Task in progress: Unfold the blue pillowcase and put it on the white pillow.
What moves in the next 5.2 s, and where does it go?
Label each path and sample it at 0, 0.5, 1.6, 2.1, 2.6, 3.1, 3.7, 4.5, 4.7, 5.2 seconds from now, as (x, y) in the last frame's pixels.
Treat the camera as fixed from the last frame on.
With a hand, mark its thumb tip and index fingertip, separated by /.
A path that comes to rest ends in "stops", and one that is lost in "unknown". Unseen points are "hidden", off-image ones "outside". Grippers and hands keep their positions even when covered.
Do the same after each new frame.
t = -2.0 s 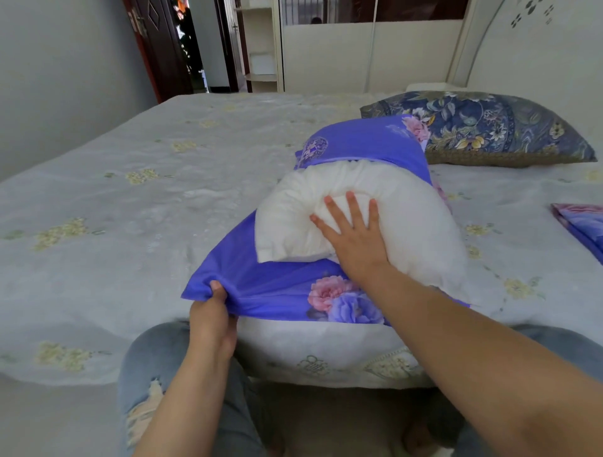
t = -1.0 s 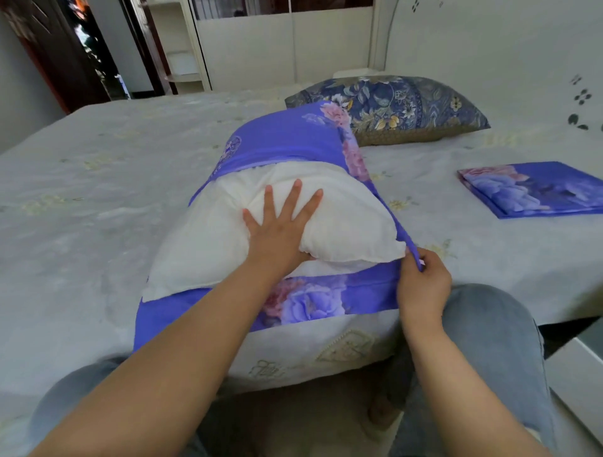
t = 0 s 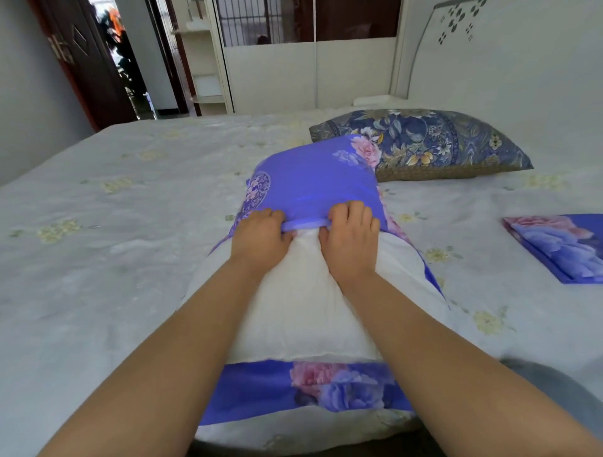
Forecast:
blue floral pillowcase: (309, 196) (315, 217) (266, 202) (262, 216) (256, 218) (257, 339) (275, 322) (265, 310) (259, 314) (270, 319)
white pillow: (306, 278) (306, 278) (289, 289) (271, 310) (286, 314) (276, 292) (283, 251) (272, 244) (283, 240) (305, 253)
left hand: (290, 232)/(280, 225) (277, 251)/(275, 240) (240, 251)/(235, 256) (194, 298)/(194, 294) (203, 325)/(205, 352) (263, 321)/(253, 324) (243, 280)/(229, 266) (364, 312)/(350, 309) (357, 300)/(340, 303) (256, 288)/(254, 290)
right hand: (327, 233)/(338, 221) (395, 252)/(388, 240) (359, 231)/(361, 202) (338, 242)/(323, 223) (230, 405)/(244, 308) (277, 247)/(283, 256) (277, 209)/(285, 219) (249, 199)/(256, 196) (266, 229)/(261, 208) (293, 271)/(286, 259)

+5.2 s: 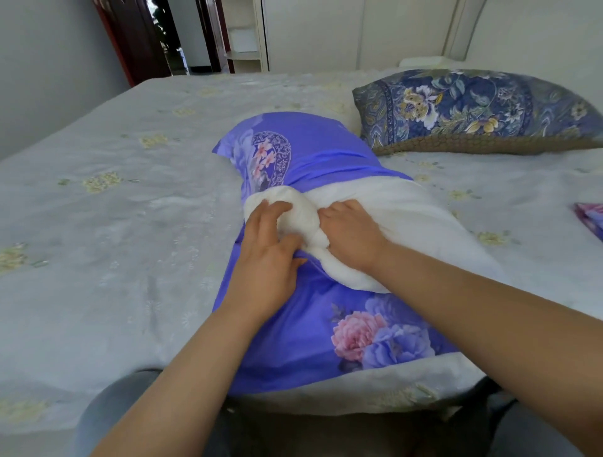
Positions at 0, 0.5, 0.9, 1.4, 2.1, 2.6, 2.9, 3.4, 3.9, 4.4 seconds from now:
blue floral pillowcase: (306, 287) (293, 302) (294, 298) (294, 294) (359, 278) (322, 264) (329, 265) (327, 260) (336, 245) (343, 236)
white pillow: (363, 221) (371, 228) (375, 222) (378, 234) (333, 191) (316, 176) (333, 179) (338, 191) (314, 220) (338, 207)
left hand: (293, 256)/(292, 257) (309, 271)/(269, 267) (288, 275)/(289, 259) (323, 264)/(276, 247) (360, 227)/(344, 163) (301, 173)/(292, 159) (313, 176)/(299, 165) (339, 242)/(340, 241) (329, 257)/(303, 248) (314, 226)/(296, 224)
right hand: (328, 242)/(322, 229) (306, 257)/(316, 254) (309, 244)/(307, 233) (354, 262)/(374, 233) (407, 196)/(408, 173) (360, 243)/(344, 200) (385, 227)/(374, 217) (369, 193)/(361, 147) (396, 220)/(363, 199) (383, 231)/(409, 240)

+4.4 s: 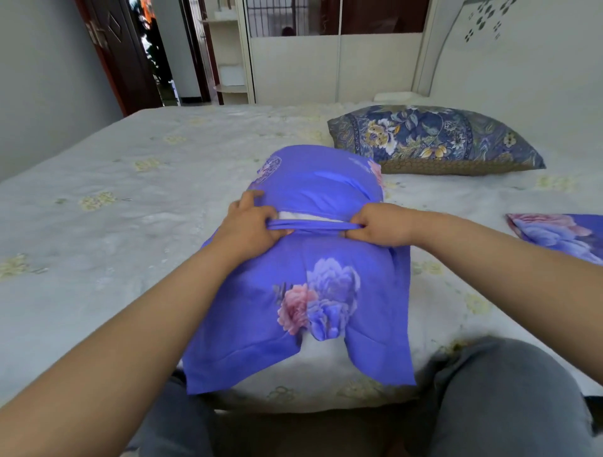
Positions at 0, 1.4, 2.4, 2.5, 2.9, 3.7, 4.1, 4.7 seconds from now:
blue floral pillowcase: (311, 240) (277, 227) (274, 238) (270, 238) (265, 230) (259, 231) (263, 234) (277, 235)
left hand: (287, 233)/(272, 232) (234, 214)/(209, 205) (311, 277)/(314, 277) (309, 279)/(311, 279) (280, 239)/(286, 256) (277, 238)/(275, 260) (305, 245)/(302, 250) (326, 258)/(318, 261)
right hand: (343, 236)/(365, 242) (338, 201)/(356, 193) (349, 248)/(345, 247) (332, 249)/(327, 246) (330, 262)/(323, 255) (329, 261)/(323, 264) (350, 292)/(348, 288) (377, 289)/(387, 299)

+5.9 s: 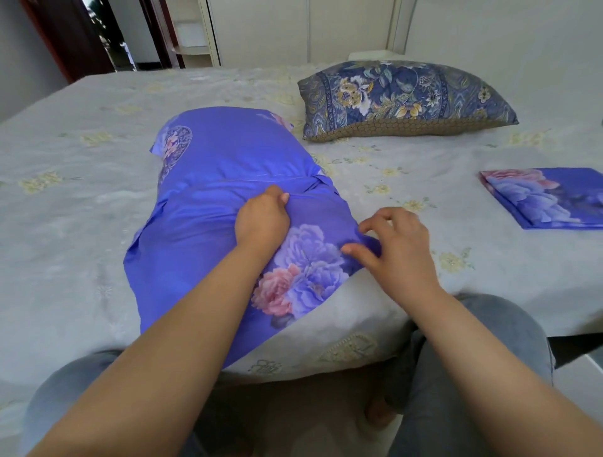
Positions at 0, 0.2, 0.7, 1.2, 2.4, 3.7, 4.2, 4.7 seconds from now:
blue floral pillowcase: (236, 207) (238, 207) (245, 211) (243, 210) (241, 200) (239, 184) (270, 198) (264, 199)
white pillow: hidden hidden hidden hidden hidden (281, 181) (291, 156) (286, 155)
left hand: (280, 195)/(274, 205) (311, 204)/(308, 203) (335, 271)/(330, 274) (335, 254)/(330, 259) (316, 236)/(295, 232) (263, 188)/(261, 209) (242, 232)/(233, 231) (229, 265)/(218, 255)
right hand: (349, 248)/(364, 237) (353, 243)/(367, 248) (337, 241)/(354, 251) (340, 252)/(338, 243) (317, 205)/(328, 202) (285, 225)/(291, 202) (288, 264)/(292, 246) (251, 254)/(256, 254)

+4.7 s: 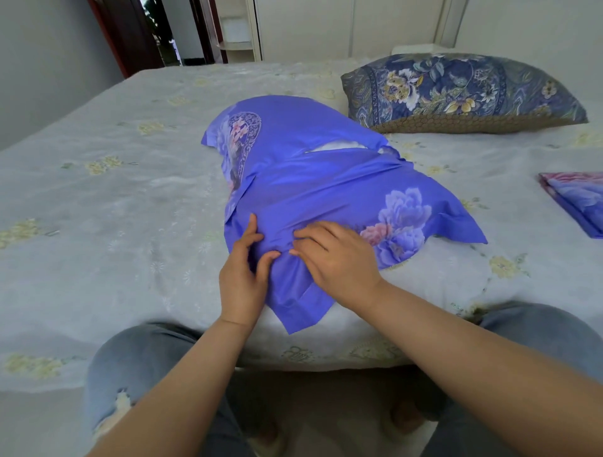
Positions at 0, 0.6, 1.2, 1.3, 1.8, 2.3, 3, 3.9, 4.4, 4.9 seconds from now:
blue floral pillowcase: (311, 188) (311, 182) (305, 177) (305, 175) (310, 185) (314, 192) (312, 188) (308, 207) (306, 200) (311, 202)
white pillow: (336, 146) (340, 149) (335, 149) (335, 150) (329, 155) (328, 153) (320, 154) hidden hidden hidden
left hand: (272, 251)/(262, 241) (268, 209)/(257, 227) (273, 216)/(265, 235) (281, 218)/(282, 232) (281, 232)/(271, 247) (280, 192)/(263, 203) (275, 194)/(257, 200) (328, 173)/(309, 169) (432, 245)/(411, 214) (427, 256)/(402, 249)
right hand: (296, 241)/(301, 242) (285, 235)/(301, 221) (289, 217)/(299, 212) (295, 221)/(297, 213) (288, 276)/(293, 271) (289, 304)/(283, 299) (283, 275)/(279, 262) (337, 216)/(337, 199) (448, 237)/(458, 239) (437, 250)/(441, 254)

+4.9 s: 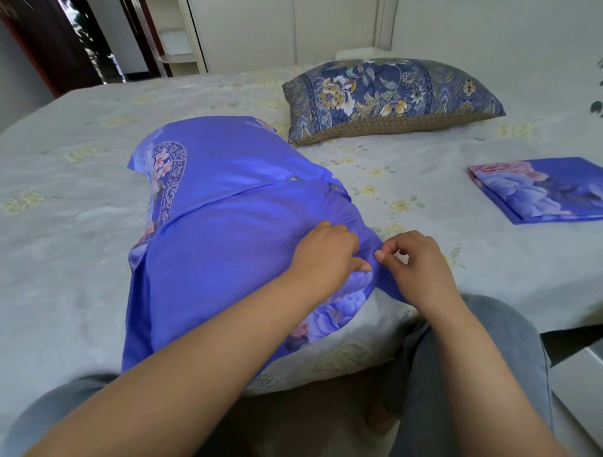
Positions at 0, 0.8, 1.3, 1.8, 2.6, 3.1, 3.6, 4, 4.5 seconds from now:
blue floral pillowcase: (250, 221) (247, 224) (238, 224) (240, 230) (257, 231) (241, 233) (245, 227) (253, 222) (244, 229)
white pillow: hidden hidden hidden (255, 210) hidden hidden hidden hidden (232, 183)
left hand: (371, 262)/(347, 257) (332, 250)/(323, 259) (328, 226)/(285, 176) (307, 226)/(308, 227) (266, 201)/(236, 197) (222, 206)/(215, 200) (215, 210)/(224, 210) (179, 208)/(185, 210) (233, 203)/(218, 207)
right hand: (379, 255)/(382, 259) (350, 253)/(372, 278) (347, 285)/(345, 276) (344, 284)/(338, 280) (362, 259)/(352, 226) (269, 211)/(281, 202) (305, 176)/(310, 168) (316, 177)/(318, 179) (247, 174)/(264, 193)

